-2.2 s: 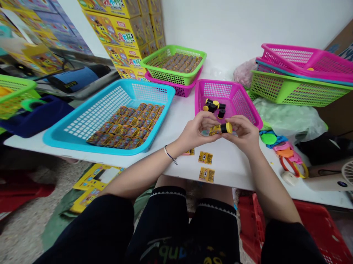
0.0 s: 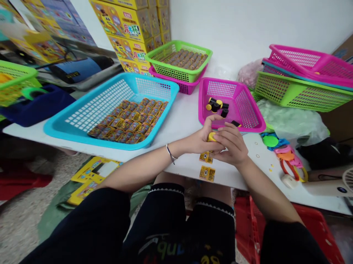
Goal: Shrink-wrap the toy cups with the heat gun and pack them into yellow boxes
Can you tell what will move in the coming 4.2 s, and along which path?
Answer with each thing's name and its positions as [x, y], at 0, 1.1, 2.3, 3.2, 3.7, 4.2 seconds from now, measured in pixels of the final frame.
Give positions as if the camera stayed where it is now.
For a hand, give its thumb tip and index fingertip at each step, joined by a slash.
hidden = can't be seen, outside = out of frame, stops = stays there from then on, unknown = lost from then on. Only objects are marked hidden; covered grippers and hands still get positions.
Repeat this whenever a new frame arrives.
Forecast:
black toy cup with yellow lid: hidden hidden [245, 106] [246, 110] [236, 113] [240, 114]
yellow printed shrink sleeve: [207, 174] [207, 174] [207, 174] [208, 155] [219, 117] [221, 122]
left hand: [226, 148]/[225, 122] [227, 157]/[224, 134] unknown
right hand: [209, 151]/[210, 138] [214, 152]/[216, 148] [239, 111]/[248, 96] [240, 114]/[247, 102] [232, 116]/[238, 109] [244, 116]/[241, 109]

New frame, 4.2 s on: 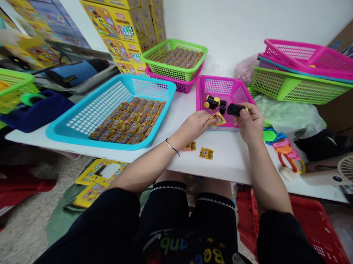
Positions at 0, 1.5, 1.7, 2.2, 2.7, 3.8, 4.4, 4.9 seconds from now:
black toy cup with yellow lid: [237, 110] [225, 125] [221, 126] [221, 124] [217, 117] [211, 126] [207, 131] [211, 131]
yellow printed shrink sleeve: [218, 119] [211, 125] [210, 128] [212, 125] [209, 122] hidden hidden hidden
left hand: [216, 121]/[214, 124] [223, 134]/[223, 120] [222, 134]/[222, 117] [220, 131]/[223, 111] [220, 127]/[214, 98] [221, 131]/[214, 110] [222, 143]/[218, 116] [224, 140]/[217, 117]
right hand: [241, 111]/[237, 105] [222, 133]/[225, 121] [218, 136]/[219, 123] [223, 131]/[223, 118] [215, 127]/[222, 117] [207, 137]/[211, 122] [203, 143]/[204, 136] [207, 142]/[205, 137]

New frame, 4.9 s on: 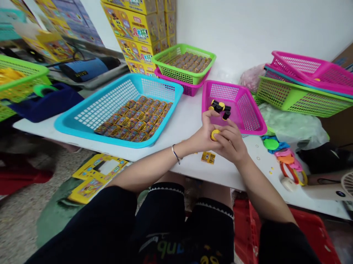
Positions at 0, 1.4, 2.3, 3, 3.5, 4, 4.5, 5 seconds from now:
black toy cup with yellow lid: hidden hidden hidden [237, 112] [254, 117] [238, 123] [238, 124] [235, 129]
yellow printed shrink sleeve: [208, 158] [208, 158] [203, 161] [214, 154] [232, 120] [222, 123] [223, 124] [224, 128]
left hand: [228, 145]/[223, 121] [160, 96]/[166, 90] [197, 175]/[206, 167] [213, 156]/[215, 155] [227, 117]/[232, 112] [219, 119]/[224, 109] [220, 122]/[228, 113] [230, 137]/[229, 105]
right hand: [211, 145]/[210, 140] [221, 125]/[222, 120] [217, 140]/[221, 134] [234, 114]/[236, 108] [256, 120]/[255, 110] [242, 127]/[241, 116] [241, 128]/[239, 118] [232, 136]/[235, 124]

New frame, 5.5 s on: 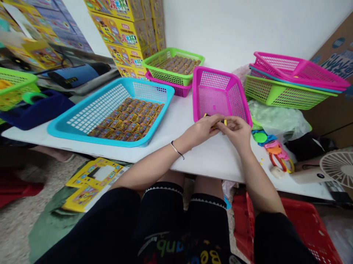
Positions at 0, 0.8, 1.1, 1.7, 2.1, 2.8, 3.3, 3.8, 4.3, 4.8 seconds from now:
black toy cup with yellow lid: [223, 122] [216, 125] [213, 127] [212, 130] [213, 131] hidden hidden [164, 102] stops
left hand: [220, 130]/[223, 118] [225, 133]/[216, 108] [220, 134]/[215, 109] [221, 137]/[218, 112] [223, 142]/[224, 118] [165, 98]/[162, 94] [172, 89]/[167, 90] [181, 152]/[183, 154] [181, 152]/[187, 149] [182, 154]/[194, 148]
right hand: [218, 126]/[223, 120] [211, 134]/[217, 122] [209, 136]/[209, 128] [208, 140]/[207, 133] [211, 139]/[210, 135] [221, 128]/[221, 119] [234, 120]/[234, 113] unknown

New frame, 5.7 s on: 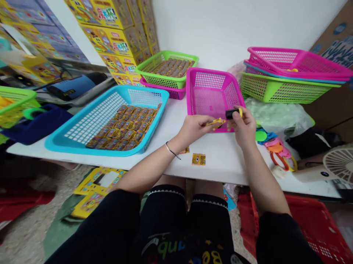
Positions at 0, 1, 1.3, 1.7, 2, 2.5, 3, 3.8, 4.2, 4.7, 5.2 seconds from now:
black toy cup with yellow lid: [234, 114] [220, 128] [218, 127] [208, 122] [207, 130] [204, 129] [206, 137] hidden hidden hidden hidden
yellow printed shrink sleeve: [216, 122] [210, 130] [210, 129] [204, 125] hidden hidden hidden hidden hidden hidden hidden
yellow printed shrink sleeve: [199, 159] [199, 159] [199, 159] [199, 159] [199, 159] [199, 159] [199, 159] [199, 159] [199, 159] [200, 158] [197, 171]
left hand: [219, 126]/[217, 125] [217, 134]/[218, 114] [218, 135]/[216, 111] [215, 128]/[203, 101] [217, 141]/[215, 115] [215, 135]/[207, 109] [215, 147]/[219, 117] [154, 101]/[153, 96] [161, 96]/[155, 94] [201, 176]/[204, 165] [194, 185]/[203, 177]
right hand: [233, 113]/[232, 105] [220, 135]/[218, 122] [221, 122]/[223, 131] [207, 137]/[207, 122] [204, 141]/[204, 128] [203, 139]/[202, 130] [202, 147]/[204, 139] [215, 130]/[214, 122] [233, 117]/[231, 114] [216, 128]/[219, 126] [224, 117]/[226, 113]

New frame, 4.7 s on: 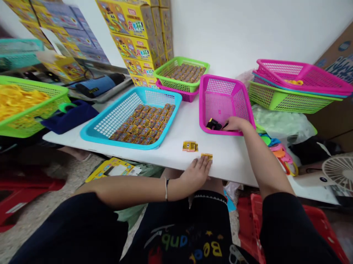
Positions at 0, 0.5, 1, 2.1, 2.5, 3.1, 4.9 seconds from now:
black toy cup with yellow lid: hidden [235, 119] [235, 119] [235, 119] [233, 123] [225, 125] [211, 138]
yellow printed shrink sleeve: hidden hidden hidden [219, 150] [224, 135] [214, 130] hidden
yellow printed shrink sleeve: [206, 157] [204, 168] [205, 162] stops
left hand: [207, 174]/[210, 163] [202, 180]/[210, 173] [205, 153]/[210, 151] [221, 152]/[221, 153] [223, 138]/[222, 122] [224, 135]/[213, 111] unknown
right hand: [223, 131]/[225, 129] [232, 121]/[234, 117] [231, 122]/[233, 113] [235, 120]/[239, 112] [237, 123]/[232, 116] [224, 131]/[225, 122] [207, 147]/[209, 138]

